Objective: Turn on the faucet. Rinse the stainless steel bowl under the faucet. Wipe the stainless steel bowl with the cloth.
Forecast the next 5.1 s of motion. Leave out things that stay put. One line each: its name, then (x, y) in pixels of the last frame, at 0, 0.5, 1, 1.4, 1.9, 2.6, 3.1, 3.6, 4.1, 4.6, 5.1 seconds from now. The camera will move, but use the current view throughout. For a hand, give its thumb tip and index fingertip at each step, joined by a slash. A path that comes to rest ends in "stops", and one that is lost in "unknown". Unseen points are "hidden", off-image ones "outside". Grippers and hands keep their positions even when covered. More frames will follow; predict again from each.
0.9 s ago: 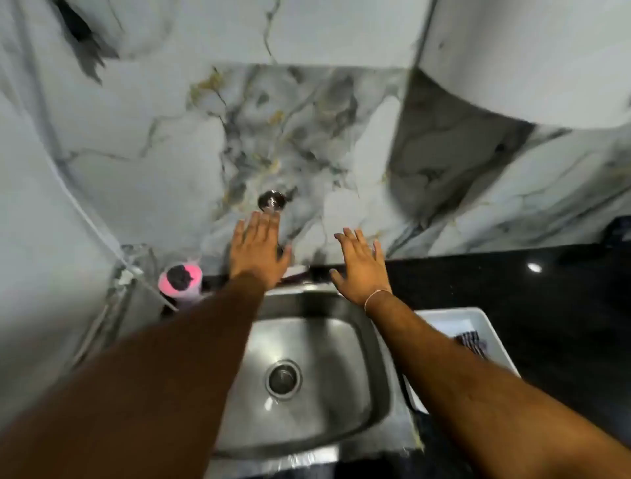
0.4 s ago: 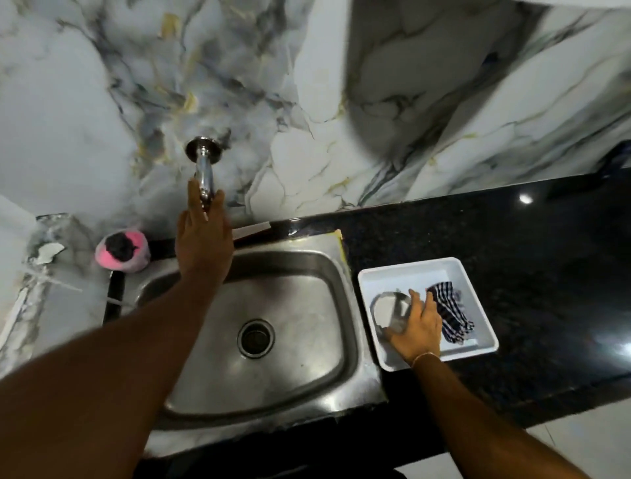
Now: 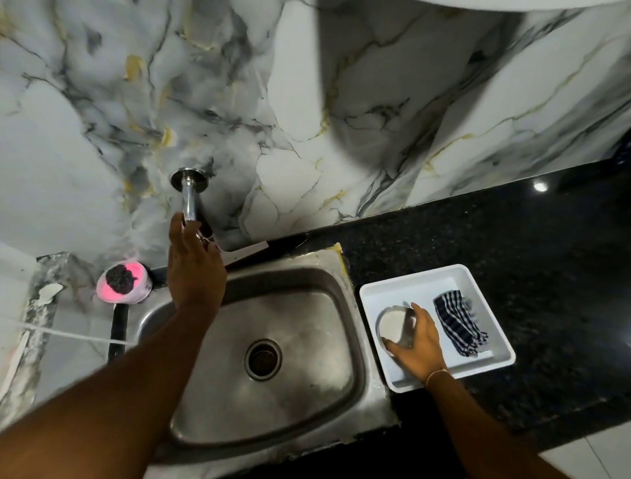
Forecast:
stainless steel bowl: (397, 327) (401, 318) (239, 281) (211, 273) (205, 278) (204, 277) (208, 278) (219, 329) (223, 335) (250, 333) (246, 327)
dark checkered cloth: (460, 322) (460, 322) (460, 322) (460, 322) (460, 322) (460, 322) (460, 322) (460, 322) (460, 322) (460, 322) (448, 309)
left hand: (211, 246)/(195, 225) (212, 243)/(193, 249) (217, 234)/(193, 252) (213, 248)/(205, 249) (212, 249)/(208, 249) (207, 252)/(217, 245) (209, 249)/(211, 251) (218, 238)/(198, 256) (231, 352)/(217, 304) (270, 357)/(249, 307) (264, 345)/(236, 310)
right hand: (385, 347)/(412, 309) (380, 341)/(410, 300) (219, 310)/(254, 251) (191, 302)/(220, 244) (194, 308)/(216, 253) (193, 306)/(218, 253) (198, 308)/(223, 256) (202, 325)/(241, 305) (208, 322)/(227, 339) (340, 293)/(346, 294) (448, 328)/(463, 311)

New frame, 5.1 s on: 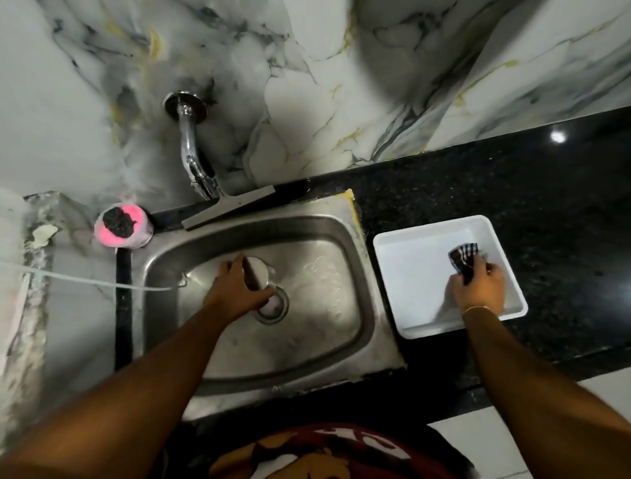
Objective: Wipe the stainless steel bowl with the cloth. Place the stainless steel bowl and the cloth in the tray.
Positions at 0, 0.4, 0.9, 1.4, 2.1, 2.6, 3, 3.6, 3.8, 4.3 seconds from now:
stainless steel bowl: (255, 275) (246, 274) (223, 265) (226, 267) (228, 257) (246, 289) (247, 287) (403, 274) (421, 273) (418, 272)
dark checkered cloth: (464, 261) (378, 264) (228, 282) (250, 280) (251, 278) (259, 286) (346, 279) (495, 260) (462, 252) (466, 254)
left hand: (275, 292)/(243, 257) (227, 253)/(246, 260) (199, 238)/(234, 249) (210, 225)/(244, 237) (222, 243)/(254, 248) (252, 249)/(261, 288) (245, 255)/(259, 275) (390, 250)/(401, 246) (409, 250)/(417, 240) (409, 265)/(403, 249)
right hand: (462, 280)/(479, 263) (382, 238)/(358, 245) (232, 292)/(215, 286) (221, 280)/(232, 281) (226, 293)/(231, 284) (284, 279)/(260, 269) (331, 277)/(333, 269) (492, 267)/(486, 260) (459, 272)/(463, 252) (464, 281)/(455, 255)

